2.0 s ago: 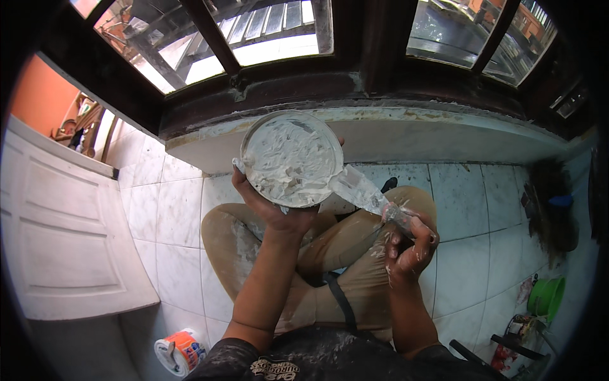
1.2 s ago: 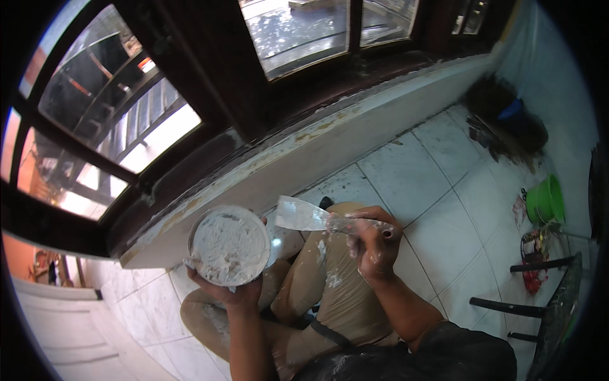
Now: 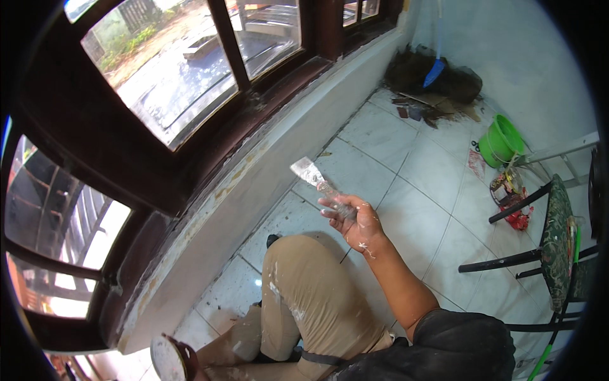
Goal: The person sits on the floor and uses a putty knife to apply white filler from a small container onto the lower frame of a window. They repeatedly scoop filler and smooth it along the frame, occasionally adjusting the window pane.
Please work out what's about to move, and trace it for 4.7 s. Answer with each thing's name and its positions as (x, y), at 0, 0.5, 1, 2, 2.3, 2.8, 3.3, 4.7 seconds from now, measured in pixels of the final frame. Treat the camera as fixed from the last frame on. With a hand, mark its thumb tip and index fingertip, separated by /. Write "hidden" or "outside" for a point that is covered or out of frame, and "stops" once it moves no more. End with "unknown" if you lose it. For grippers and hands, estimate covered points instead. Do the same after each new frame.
round lid with white filler: (168, 359) outside outside outside (168, 379) outside (164, 380) (169, 376)
putty knife: (322, 184) (292, 192) (206, 266) (151, 354) (157, 361) (167, 366) (144, 339) (131, 315)
left hand: outside/(156, 343) outside/(140, 367) outside/(153, 379) outside outside (172, 368)/outside (177, 379)/outside outside
right hand: (338, 198)/(327, 194) (310, 204)/(315, 198) (225, 278)/(217, 267) (161, 357)/(147, 351) (164, 362)/(151, 357) (172, 366)/(161, 360) (156, 348)/(148, 339) (139, 314)/(129, 311)

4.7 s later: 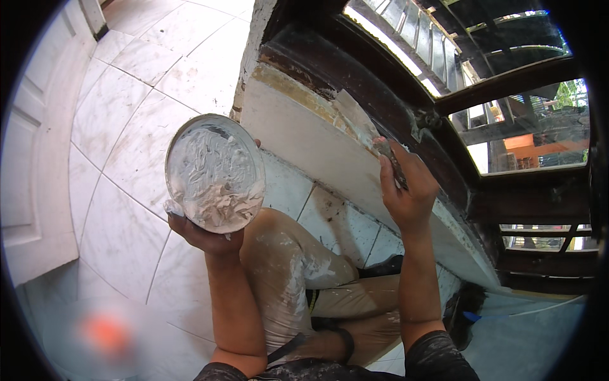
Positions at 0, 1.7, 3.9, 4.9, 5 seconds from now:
round lid with white filler: (215, 172) (215, 176) (164, 182) (180, 172) (183, 171)
putty knife: (373, 136) (400, 151) (260, 153) (373, 149) (350, 133)
left hand: (155, 211)/(185, 157) (155, 204)/(195, 145) (117, 214)/(155, 149) (125, 203)/(161, 137) (126, 201)/(159, 137)
right hand: (385, 160)/(390, 143) (419, 167)/(428, 147) (241, 185)/(263, 149) (379, 172)/(385, 147) (360, 162)/(363, 135)

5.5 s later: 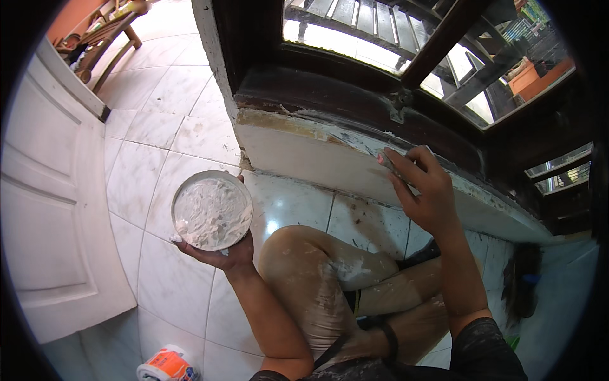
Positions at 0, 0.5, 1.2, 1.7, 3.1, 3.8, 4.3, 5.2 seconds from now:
round lid with white filler: (212, 211) (257, 205) (268, 200) (243, 207) (239, 208) stops
putty knife: (379, 157) (357, 212) (345, 230) (376, 140) (345, 131) (341, 132) (346, 126) (359, 140)
left hand: (169, 241)/(185, 187) (198, 239)/(233, 178) (261, 217)/(270, 177) (285, 213)/(210, 220) (266, 223)/(201, 231) (194, 234)/(212, 190) (196, 230)/(217, 186) (190, 231)/(215, 179)
right hand: (391, 176)/(388, 151) (387, 226)/(375, 203) (372, 233)/(360, 225) (395, 177)/(399, 144) (366, 145)/(360, 125) (359, 148)/(358, 129) (368, 148)/(366, 128) (373, 163)/(376, 144)

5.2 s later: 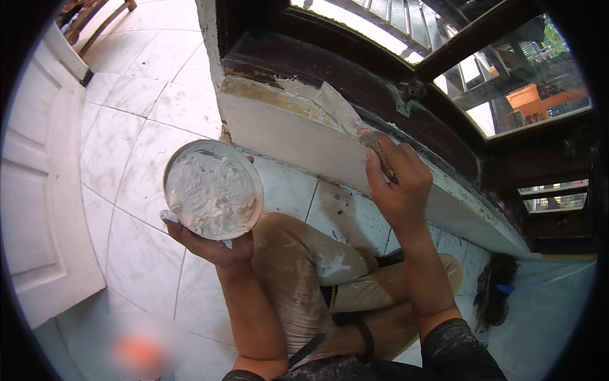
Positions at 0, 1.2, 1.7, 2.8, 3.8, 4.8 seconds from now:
round lid with white filler: (213, 189) (215, 189) (211, 190) (243, 187) (229, 197) (207, 190)
putty knife: (358, 129) (319, 127) (383, 158) (383, 206) (368, 240) (406, 175)
left hand: (158, 216)/(190, 157) (158, 214)/(187, 157) (153, 217)/(180, 157) (179, 211)/(216, 150) (166, 227)/(200, 157) (155, 224)/(181, 162)
right hand: (371, 155)/(377, 135) (329, 162)/(342, 137) (384, 184)/(397, 168) (385, 239)/(397, 216) (378, 264)/(375, 246) (406, 209)/(419, 182)

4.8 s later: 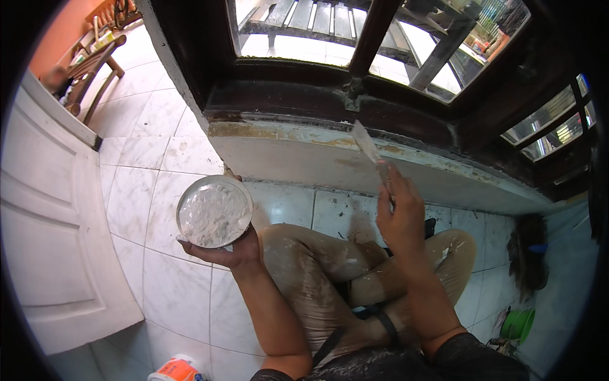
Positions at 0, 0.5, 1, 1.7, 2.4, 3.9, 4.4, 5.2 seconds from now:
round lid with white filler: (214, 211) (220, 207) (221, 206) (324, 202) (280, 197) (357, 217) (388, 206) (339, 197)
putty knife: (375, 160) (305, 147) (385, 141) (369, 239) (389, 184) (490, 211) (479, 228) (484, 219)
left hand: (176, 240)/(191, 194) (182, 232)/(198, 185) (182, 230)/(200, 183) (269, 216)/(314, 168) (229, 218)/(260, 165) (348, 207)/(363, 191) (378, 207)/(388, 186) (288, 209)/(340, 160)
right hand: (385, 191)/(389, 163) (321, 154)/(314, 140) (402, 137)/(403, 135) (395, 267)/(388, 248) (406, 208)/(405, 184) (490, 236)/(481, 226) (470, 253)/(476, 246) (490, 246)/(490, 236)

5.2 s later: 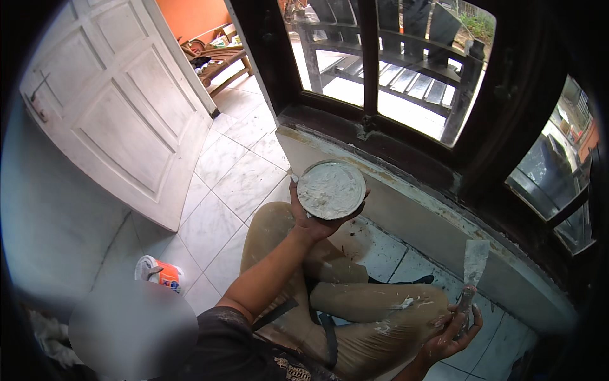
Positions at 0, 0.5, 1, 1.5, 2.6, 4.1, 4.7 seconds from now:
round lid with white filler: (331, 190) (316, 177) (276, 166) (290, 172) (291, 167) (358, 241) (341, 229)
putty knife: (470, 281) (399, 248) (343, 157) (357, 146) (413, 245) (422, 264) hidden
left hand: (291, 175)/(344, 168) (275, 177)/(318, 162) (271, 172)/(270, 163) (270, 182)/(293, 169) (262, 173)/(285, 151) (331, 208)/(365, 220) (311, 201)/(348, 206)
right hand: (464, 314)/(472, 305) (438, 253)/(429, 249) (352, 158)/(362, 152) (359, 142)/(371, 135) (443, 256)/(440, 251) (423, 270)/(407, 265) (389, 240)/(385, 239)

